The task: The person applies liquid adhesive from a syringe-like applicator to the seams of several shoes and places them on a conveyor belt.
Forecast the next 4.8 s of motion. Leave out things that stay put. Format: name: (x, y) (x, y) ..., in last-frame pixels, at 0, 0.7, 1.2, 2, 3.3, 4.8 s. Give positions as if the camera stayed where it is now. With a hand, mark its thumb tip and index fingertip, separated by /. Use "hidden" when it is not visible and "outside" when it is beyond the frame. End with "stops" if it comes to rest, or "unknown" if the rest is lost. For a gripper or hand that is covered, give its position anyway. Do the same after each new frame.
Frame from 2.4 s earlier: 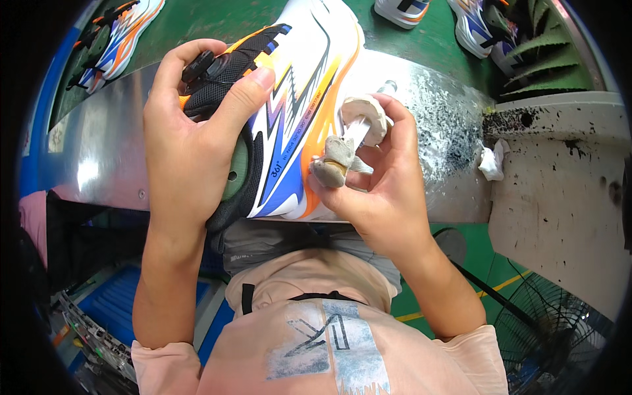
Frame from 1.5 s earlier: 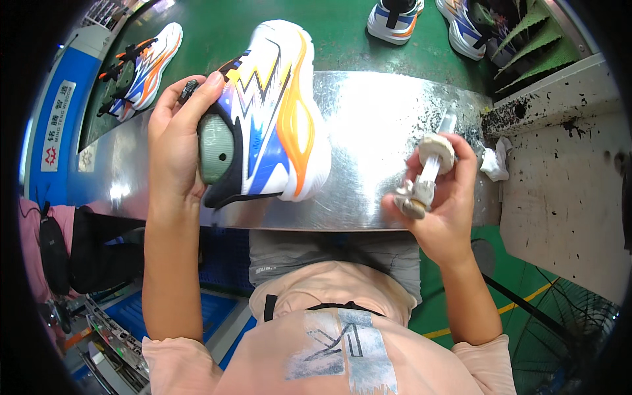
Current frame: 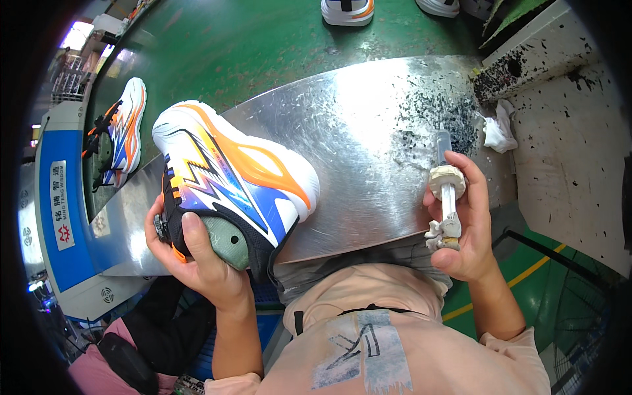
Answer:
syringe glue applicator: (447, 188) (429, 191) (463, 162) (404, 195) (462, 165) (444, 159)
white, orange and blue sneaker: (232, 188) (234, 182) (237, 174) (235, 182) (193, 166) outside
white, orange and blue sneaker: (122, 128) (122, 128) (122, 128) (122, 128) (122, 128) (139, 115)
left hand: (182, 216)/(161, 197) (183, 197)/(159, 183) (184, 197)/(164, 182) (186, 206)/(161, 192) (135, 173)/(141, 146) (149, 112)/(133, 125)
right hand: (430, 264)/(449, 155) (562, 202)/(413, 160) (443, 231)/(460, 136) (557, 194)/(374, 174) (446, 244)/(463, 148) (413, 217)/(442, 147)

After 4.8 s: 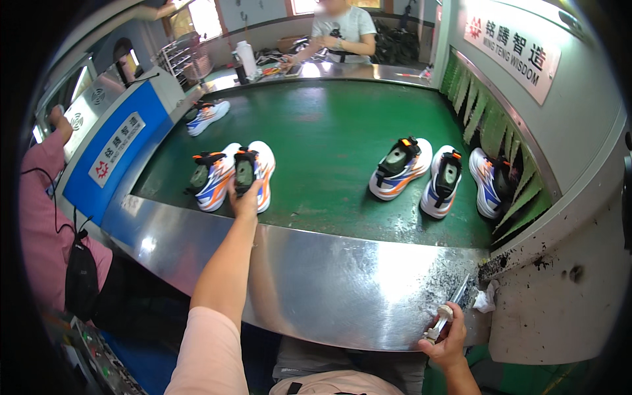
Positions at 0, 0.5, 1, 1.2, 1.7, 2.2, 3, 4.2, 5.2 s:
syringe glue applicator: (446, 311) (446, 311) (447, 308) (445, 308) (427, 325) (439, 329) (440, 329) (286, 252) (335, 294)
white, orange and blue sneaker: (253, 176) (257, 216) (261, 218) (265, 215) (299, 256) (336, 306) (325, 312) (342, 310) (323, 312)
left hand: (261, 181)/(240, 176) (248, 238)/(239, 223) (255, 232)/(241, 219) (266, 229)/(246, 216) (275, 254)/(277, 203) (315, 333)/(330, 315) (318, 339)/(327, 334) (336, 365)/(338, 352) (326, 361)/(330, 353)
right hand: (415, 342)/(447, 305) (415, 340)/(447, 301) (417, 333)/(448, 297) (417, 332)/(448, 297) (401, 355)/(430, 312) (412, 360)/(439, 320) (419, 360)/(446, 317) (319, 193)/(278, 241) (404, 278)/(332, 285)

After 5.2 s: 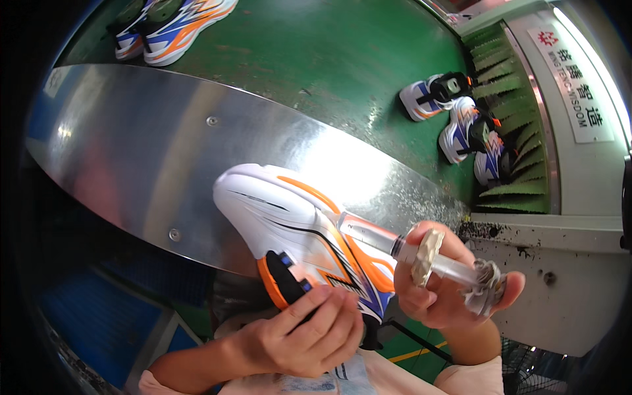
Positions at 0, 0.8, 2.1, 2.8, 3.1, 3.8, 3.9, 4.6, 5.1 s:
syringe glue applicator: (415, 255) (436, 313) (454, 296) (431, 320) (434, 244) (434, 308) (446, 314) (449, 320) (432, 308)
white, orange and blue sneaker: (306, 242) (349, 260) (443, 273) (423, 283) (386, 277) (304, 281) (306, 286) (355, 276) (391, 253)
left hand: (343, 330)/(350, 318) (336, 302)/(354, 299) (398, 267)/(434, 213) (421, 243)/(413, 197) (367, 295)/(407, 269) (292, 334)/(299, 345) (288, 332)/(295, 343) (298, 304)/(320, 309) (328, 264)/(357, 203)
right hand: (545, 269)/(398, 233) (501, 327)/(419, 301) (487, 316)/(424, 276) (470, 354)/(429, 304) (472, 243)/(434, 235) (529, 303)/(406, 299) (536, 310)/(423, 307) (502, 335)/(427, 310) (467, 360)/(418, 296)

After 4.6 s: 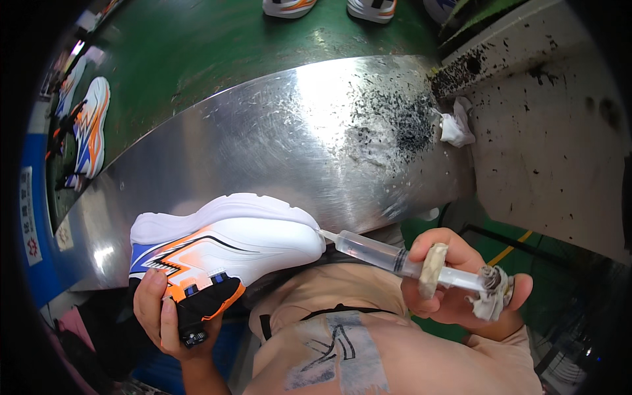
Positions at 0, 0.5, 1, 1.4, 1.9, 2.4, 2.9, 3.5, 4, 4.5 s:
syringe glue applicator: (420, 267) (379, 251) (358, 275) (404, 158) (389, 159) (388, 157) (399, 151) (393, 156) (394, 158) (400, 165)
white, orange and blue sneaker: (219, 252) (239, 208) (218, 185) outside outside stops
left hand: (217, 292)/(166, 302) (206, 247)/(159, 190) (178, 201)/(157, 132) (198, 5)/outside (314, 390)/(330, 380) outside (285, 391)/(296, 362) (328, 373)/(330, 362) outside (74, 144)/(66, 150)
right hand: (552, 277)/(387, 251) (473, 341)/(362, 232) (425, 380)/(354, 262) (374, 235)/(401, 140) (356, 224)/(388, 142) (359, 220)/(388, 140) (366, 209)/(399, 121) (371, 212)/(391, 124) (369, 220)/(394, 132) (370, 233)/(395, 151)

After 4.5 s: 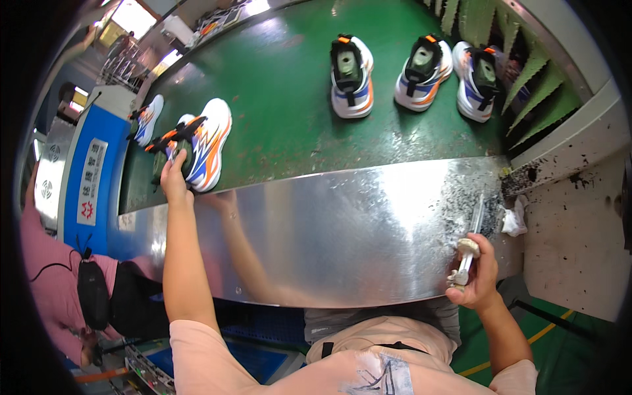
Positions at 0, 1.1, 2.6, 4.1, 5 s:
syringe glue applicator: (469, 247) (510, 253) (248, 247) (363, 317) (452, 298)
white, orange and blue sneaker: (204, 145) (323, 244) (314, 275) (311, 283) (345, 279)
left hand: (181, 155)/(167, 155) (283, 271)/(294, 206) (341, 337)/(346, 327) (329, 332)/(334, 324) (343, 319)/(328, 286)
right hand: (439, 295)/(467, 235) (541, 273)/(506, 235) (230, 175)/(236, 233) (424, 364)/(365, 301) (534, 296)/(433, 290)

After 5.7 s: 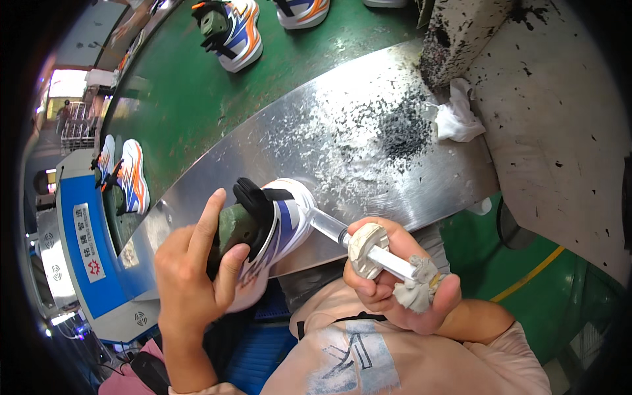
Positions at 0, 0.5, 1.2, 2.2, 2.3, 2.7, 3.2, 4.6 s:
syringe glue applicator: (365, 249) (332, 289) (257, 194) (326, 314) (345, 307) (368, 295) (345, 280) (278, 181)
white, orange and blue sneaker: (262, 237) (272, 248) (222, 273) (239, 284) (240, 284) (241, 270) (246, 241) (212, 215)
left hand: (240, 247)/(218, 194) (231, 206)/(214, 188) (231, 289)/(218, 275) (238, 316)/(225, 320) (232, 313)/(219, 317) (235, 300)/(194, 293) (225, 277)/(185, 238) (179, 206)/(167, 200)
right hand: (481, 276)/(342, 224) (408, 393)/(325, 246) (299, 119)/(240, 190) outside/(322, 291) (470, 394)/(342, 284) (512, 364)/(360, 274) (434, 394)/(341, 257) (257, 239)/(277, 151)

